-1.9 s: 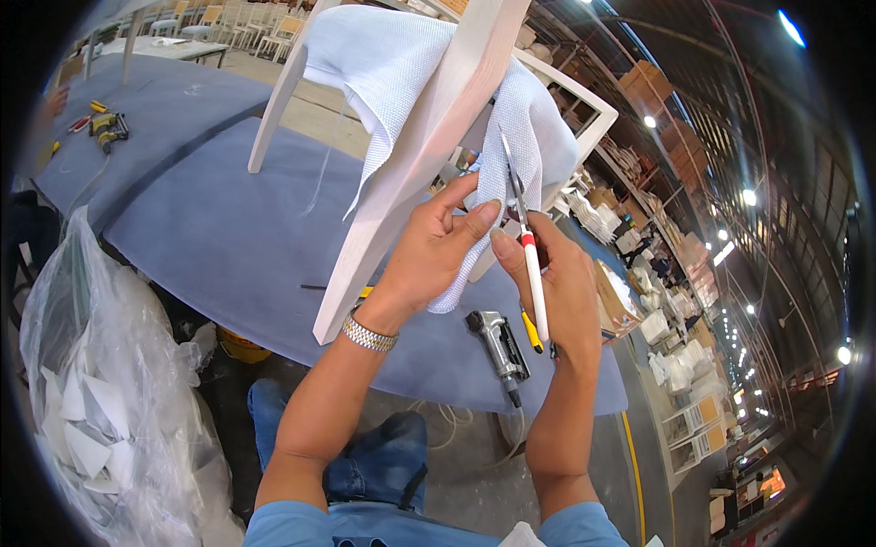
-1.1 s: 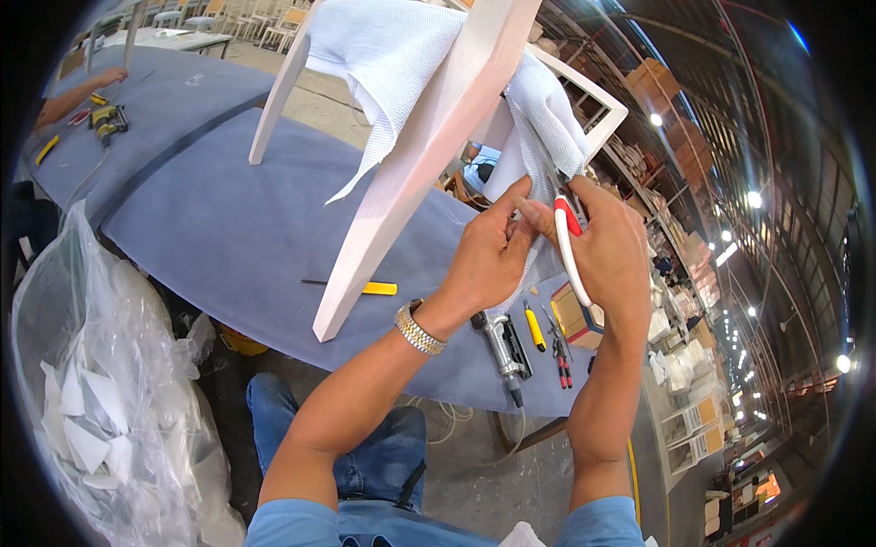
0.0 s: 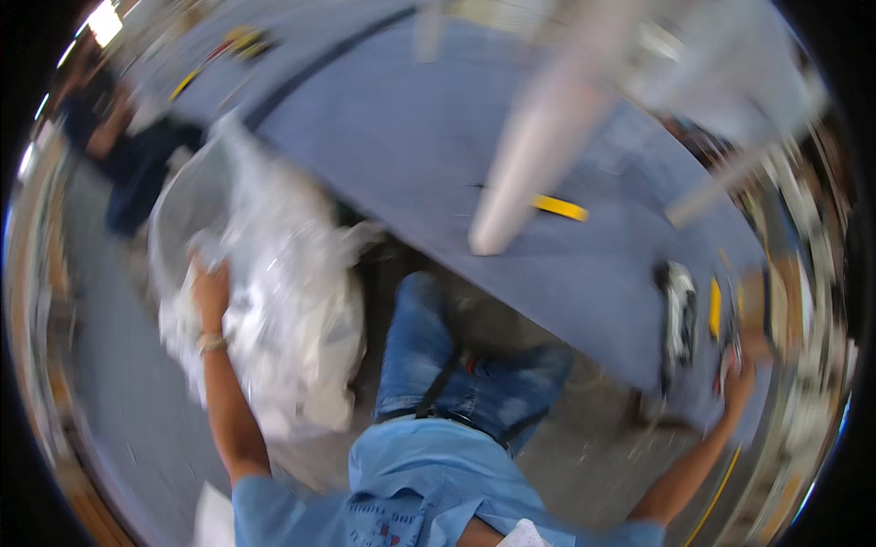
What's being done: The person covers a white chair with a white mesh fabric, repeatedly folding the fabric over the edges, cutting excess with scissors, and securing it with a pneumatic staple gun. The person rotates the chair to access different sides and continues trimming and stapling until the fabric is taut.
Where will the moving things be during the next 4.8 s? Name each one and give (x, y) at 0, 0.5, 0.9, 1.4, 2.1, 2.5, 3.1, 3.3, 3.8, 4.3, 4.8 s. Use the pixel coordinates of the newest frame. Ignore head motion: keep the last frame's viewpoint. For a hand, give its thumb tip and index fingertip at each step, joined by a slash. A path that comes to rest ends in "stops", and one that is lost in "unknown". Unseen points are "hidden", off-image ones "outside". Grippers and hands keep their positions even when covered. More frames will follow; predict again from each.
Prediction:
white wooden armchair with cane back: (575, 89) (497, 15) (532, 12) (558, 9) outside outside outside stops
white mesh seat fabric: (712, 62) (712, 62) (712, 62) (712, 62) (712, 62) (712, 62) (712, 62) outside outside outside outside
red and white scissors: (732, 349) (719, 365) stops
silver pneumatic staple gun: (677, 312) (677, 312) (677, 312) (681, 308) (701, 317) stops
yellow-handled screwdriver: (552, 205) (552, 205) (581, 204) (712, 347) stops
left hand: (228, 263)/(214, 255) (511, 117)/(469, 61) (516, 127)/(485, 95) (525, 130)/(487, 101) (497, 130)/(488, 114) (420, 69)/(398, 59) (373, 94)/(334, 43) (255, 6)/outside outside outside outside
right hand: (734, 363)/(743, 354) (589, 245)/(603, 217) (582, 229)/(595, 217) (658, 329)/(674, 311) (747, 163)/(712, 153) (729, 232)/(728, 221) (511, 53)/(488, 26) (498, 0)/outside (484, 45)/(480, 9) unknown

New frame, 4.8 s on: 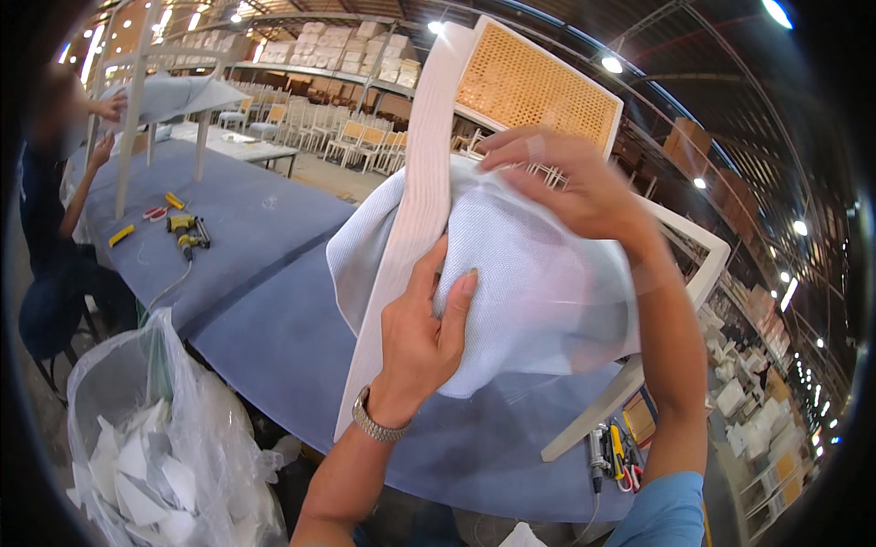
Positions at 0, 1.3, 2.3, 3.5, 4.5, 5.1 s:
white mesh seat fabric: (527, 280) (536, 275) (533, 305) (533, 319) (533, 315) (522, 277)
left hand: (471, 281)/(446, 240) (448, 295)/(446, 283) (467, 300)/(450, 265) (463, 319)/(455, 315) (445, 313)/(449, 286) (448, 282)/(441, 263)
right hand: (521, 173)/(504, 160) (510, 463)/(475, 435) (435, 258)/(452, 160) (445, 284)/(449, 172) (444, 293)/(459, 175) (442, 292)/(460, 172)

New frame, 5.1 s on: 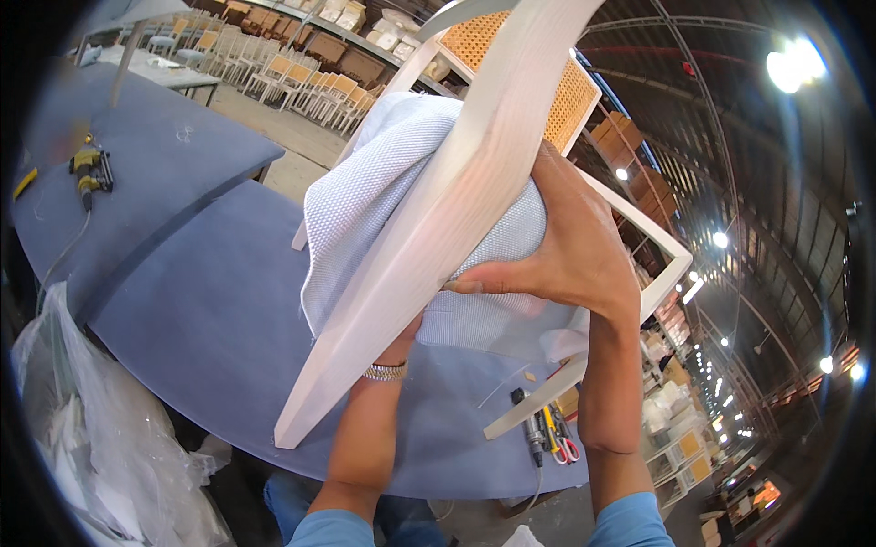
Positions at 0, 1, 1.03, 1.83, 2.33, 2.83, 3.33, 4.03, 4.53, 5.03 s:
white mesh seat fabric: (500, 253) (430, 232) (435, 231) (439, 229) (442, 227) (467, 246) (482, 230) (475, 231) (462, 233) (462, 233)
silver pneumatic staple gun: (531, 427) (531, 427) (531, 427) (541, 420) (546, 444) (585, 442) (503, 397) (493, 365) (507, 393) (513, 444)
left hand: (432, 256)/(420, 230) (352, 198)/(344, 181) (349, 198)/(342, 181) (345, 215)/(338, 200) (349, 221)/(344, 207) (373, 238)/(369, 225) (405, 243)/(402, 228) (402, 288)/(400, 271) (384, 351)/(383, 340) (412, 245)/(348, 149)
right hand: (458, 281)/(502, 123) (532, 446)/(510, 441) (532, 445)/(509, 440) (549, 422)/(539, 420) (520, 460)/(527, 457) (539, 436)/(558, 419) (420, 390)/(446, 381) (417, 377)/(438, 351) (416, 394)/(436, 371) (462, 445)/(466, 424)

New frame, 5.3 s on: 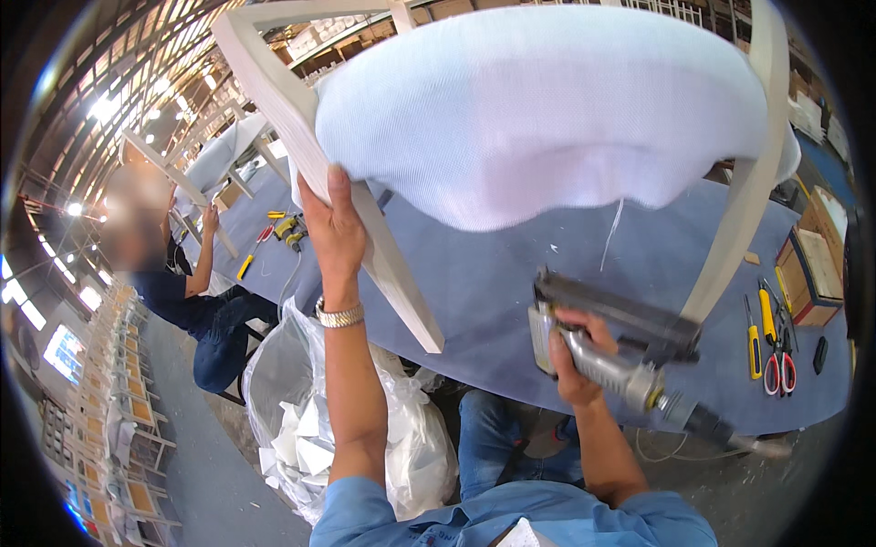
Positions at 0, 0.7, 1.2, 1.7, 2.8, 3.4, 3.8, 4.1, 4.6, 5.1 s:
white wooden armchair with cane back: (541, 96) (580, 23) (567, 7) (539, 4) (501, 88) (581, 100) (503, 83) (479, 88) (509, 64) (525, 92)
white mesh seat fabric: (541, 109) (541, 109) (541, 109) (541, 109) (541, 109) (541, 109) (541, 109) (541, 109) (502, 126) (513, 138)
silver pneumatic staple gun: (605, 342) (451, 28) (435, 25) (606, 204) (724, 343) stops
left hand: (338, 161)/(321, 151) (341, 22)/(339, 33) (338, 32)/(334, 38) (340, 30)/(343, 37) (294, 185)/(284, 180) (377, 124)/(348, 92) (276, 65)/(337, 44) (286, 79)/(303, 81) (292, 136)/(290, 100) (404, 243)/(405, 221)
right hand: (554, 336)/(560, 311) (403, 59)/(401, 47) (397, 63)/(399, 50) (563, 196)/(572, 171) (690, 272)/(681, 251) (657, 305)/(652, 253) (377, 270)/(400, 220) (415, 297)/(418, 253) (363, 180)/(339, 142) (366, 144)/(389, 144)

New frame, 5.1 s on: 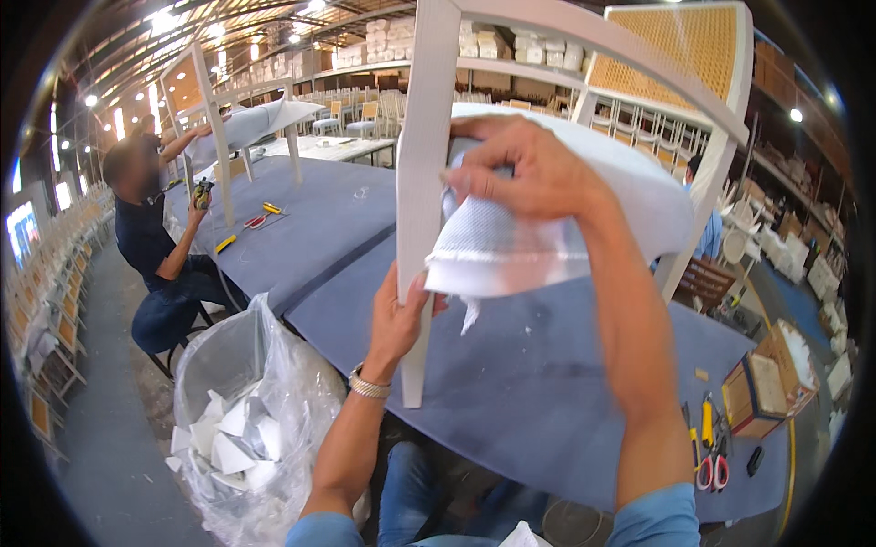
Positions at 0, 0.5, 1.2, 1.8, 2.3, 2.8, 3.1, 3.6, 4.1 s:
white mesh seat fabric: (547, 226) (610, 243) (584, 217) (577, 219) (562, 208) (561, 218) stops
red and white scissors: (713, 465) (713, 465) (713, 465) (713, 469) (570, 411) (447, 384) (443, 383) (444, 365) (467, 353)
left hand: (426, 281)/(425, 262) (405, 259)/(400, 229) (391, 231)/(376, 194) (438, 261)/(443, 260) (457, 287)/(454, 291) (443, 289)/(436, 294) (446, 291)/(439, 297) (443, 292)/(441, 296) (460, 303)/(459, 304)
right hand: (460, 188)/(468, 194) (582, 386)/(575, 368) (665, 446)/(676, 438) (716, 471)/(725, 465) (535, 416)/(561, 382) (406, 398)/(441, 363) (406, 383)/(444, 346) (410, 369)/(450, 342) (444, 357)/(483, 337)

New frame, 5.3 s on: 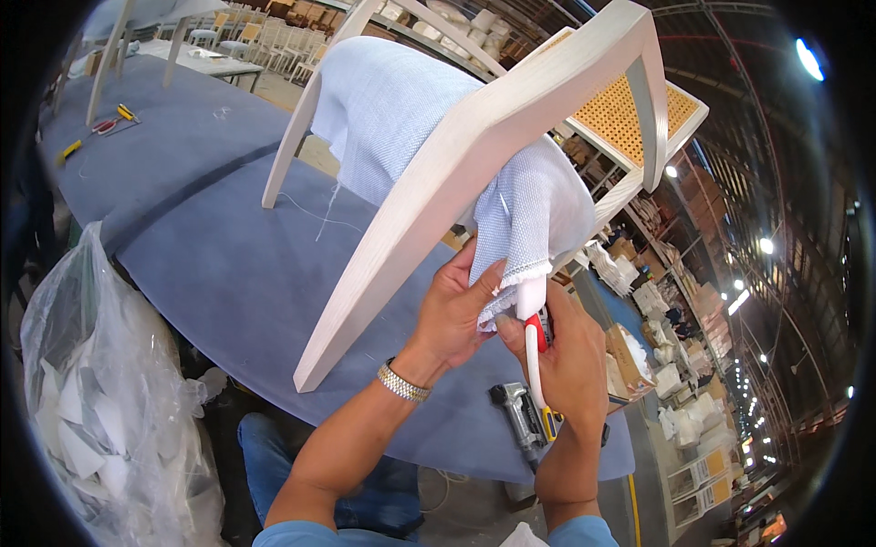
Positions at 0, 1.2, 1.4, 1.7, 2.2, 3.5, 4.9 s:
white wooden armchair with cane back: (472, 150) (472, 150) (472, 150) (472, 150) (472, 150) (466, 144) (549, 179)
white mesh seat fabric: (527, 191) (544, 178) (545, 183) (537, 199) (512, 180) (512, 180) (516, 188)
red and white scissors: (534, 328) (574, 282) (570, 259) (565, 270) (547, 333) (571, 420) (571, 420)
left hand: (501, 271)/(509, 234) (541, 273)/(550, 269) (550, 268)/(556, 258) (543, 269)/(549, 258) (448, 398)/(444, 387) (332, 223)/(305, 196) (474, 157)/(427, 142)
right hand: (498, 326)/(532, 289) (538, 270)/(570, 272) (539, 265)/(577, 269) (535, 261)/(569, 249) (533, 344)/(541, 295) (554, 263)/(533, 257) (418, 221)/(415, 186)

